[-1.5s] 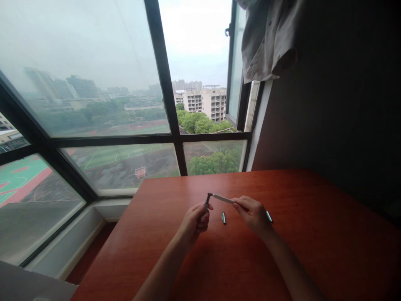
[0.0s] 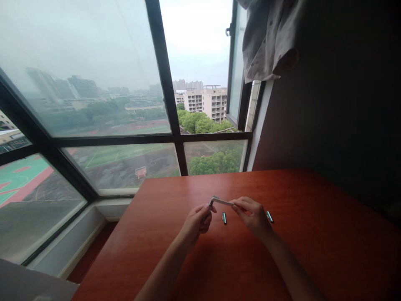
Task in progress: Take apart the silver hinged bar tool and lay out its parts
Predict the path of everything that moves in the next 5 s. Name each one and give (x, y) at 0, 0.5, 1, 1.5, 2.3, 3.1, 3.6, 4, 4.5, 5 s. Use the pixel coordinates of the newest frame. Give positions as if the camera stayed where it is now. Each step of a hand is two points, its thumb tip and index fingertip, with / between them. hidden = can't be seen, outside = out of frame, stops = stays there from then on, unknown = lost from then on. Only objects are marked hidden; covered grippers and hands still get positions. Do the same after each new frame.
left hand: (211, 205)/(215, 212) (209, 204)/(213, 210) (210, 205)/(214, 212) (207, 203)/(210, 209) (210, 204)/(212, 202) (212, 207)/(214, 205) (212, 207)/(213, 204) stops
right hand: (234, 207)/(229, 205) (235, 206)/(230, 204) (235, 206)/(230, 205) (236, 204)/(232, 205) (233, 203)/(230, 213) stops

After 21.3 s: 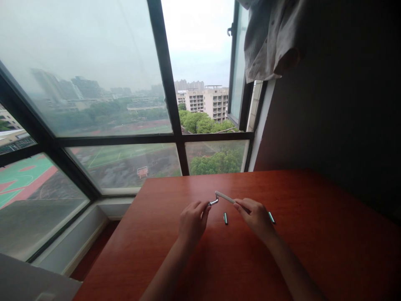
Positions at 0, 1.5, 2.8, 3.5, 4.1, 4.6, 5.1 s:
right hand: (236, 204)/(232, 203) (236, 209)/(232, 208) (237, 206)/(233, 205) (237, 206)/(233, 205) (236, 206)/(233, 206) (237, 204)/(234, 212) (236, 204)/(231, 209)

